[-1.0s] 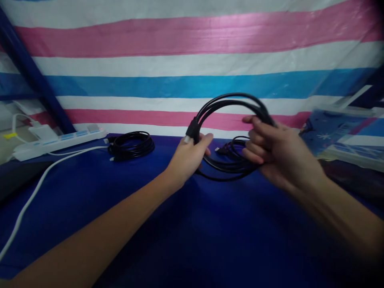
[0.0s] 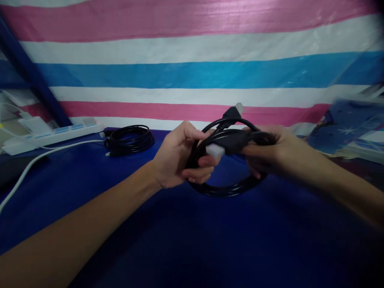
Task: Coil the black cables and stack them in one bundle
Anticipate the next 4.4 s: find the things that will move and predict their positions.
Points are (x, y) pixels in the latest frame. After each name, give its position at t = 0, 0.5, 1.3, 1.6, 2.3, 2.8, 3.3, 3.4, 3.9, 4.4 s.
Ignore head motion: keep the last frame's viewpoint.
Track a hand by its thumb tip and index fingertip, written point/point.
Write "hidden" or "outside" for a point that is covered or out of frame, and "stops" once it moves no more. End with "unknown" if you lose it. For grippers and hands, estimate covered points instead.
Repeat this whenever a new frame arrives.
black coiled HDMI cable: (228, 156) (236, 159) (224, 172) (225, 173) (224, 200) (230, 181) (233, 180) (232, 179) (228, 167) (236, 185)
left hand: (220, 124)/(218, 154) (248, 177)/(239, 178) (211, 152)/(224, 138) (215, 152)/(214, 147) (229, 167)/(209, 180) (233, 166)/(226, 178) (254, 175)/(230, 184) (247, 174)/(221, 180) (212, 151)/(210, 153) (229, 168)/(220, 174)
right hand: (231, 146)/(235, 153) (246, 150)/(235, 114) (236, 127)/(230, 156) unknown

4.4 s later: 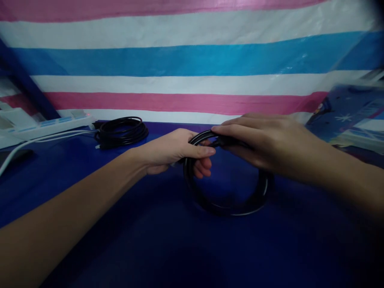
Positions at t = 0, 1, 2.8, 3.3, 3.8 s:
black coiled HDMI cable: (228, 172) (224, 180) (222, 153) (222, 156) (222, 152)
left hand: (221, 154)/(211, 161) (253, 155)/(216, 187) (214, 100)/(204, 147) (235, 147)/(192, 157) (222, 146)/(197, 158)
right hand: (228, 148)/(216, 137) (226, 146)/(210, 148) (250, 116)/(268, 132) (222, 139)/(247, 146) (217, 140)/(237, 148)

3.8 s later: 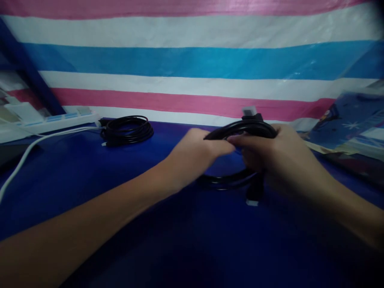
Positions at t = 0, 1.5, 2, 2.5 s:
black coiled HDMI cable: (235, 154) (128, 124) (132, 126) (143, 130)
black coiled HDMI cable: (127, 130) (127, 130) (127, 130) (144, 132)
left hand: (236, 149)/(212, 159) (125, 120)/(118, 122) (126, 128)/(120, 130) (138, 122)/(138, 121)
right hand: (229, 142)/(251, 151) (137, 116)/(137, 118) (146, 127)/(148, 128) (153, 125)/(153, 123)

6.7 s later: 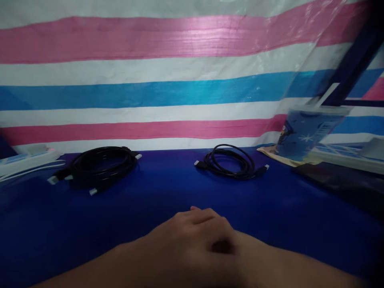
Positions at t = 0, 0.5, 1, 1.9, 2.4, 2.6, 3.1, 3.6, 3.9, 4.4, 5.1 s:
black coiled HDMI cable: (230, 162) (230, 162) (230, 162) (230, 162) (226, 162) (219, 164) (190, 213) (191, 194) (186, 174) (182, 205) (181, 219)
left hand: outside outside (233, 272)/(234, 253) (198, 202)/(186, 216) (163, 196)/(156, 205) (168, 191)/(167, 178) (176, 197)/(191, 198) (171, 175)/(182, 191) (152, 161)/(155, 176) (166, 228)/(177, 188) (165, 188)/(183, 172)
right hand: (200, 264)/outside outside unknown

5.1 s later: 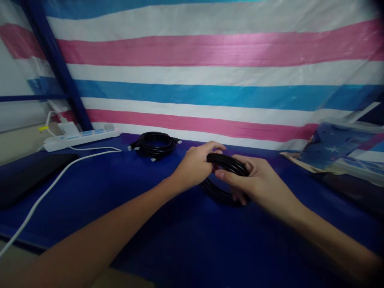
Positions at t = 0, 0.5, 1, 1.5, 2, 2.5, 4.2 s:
black coiled HDMI cable: (225, 178) (229, 176) (227, 164) (193, 139) (230, 176) (215, 180) (228, 173)
left hand: (217, 160)/(228, 153) (223, 154)/(216, 167) (205, 148)/(209, 150) (187, 126)/(184, 136) (234, 170)/(230, 166) (206, 156)/(205, 159) (233, 175)/(217, 177)
right hand: (215, 172)/(223, 182) (221, 185)/(242, 200) (213, 181)/(221, 187) (225, 161)/(233, 134) (231, 167)/(227, 161) (213, 171)/(213, 175) (229, 162)/(240, 171)

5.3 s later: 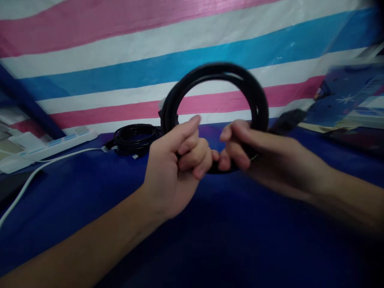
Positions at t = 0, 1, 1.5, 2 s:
black coiled HDMI cable: (215, 118) (223, 158) (203, 141) (230, 208)
left hand: (199, 118)/(179, 152) (221, 150)/(201, 164) (194, 124)/(181, 138) (230, 163)/(216, 167)
right hand: (227, 126)/(221, 143) (228, 140)/(255, 162) (220, 131)/(216, 124) (221, 140)/(203, 137)

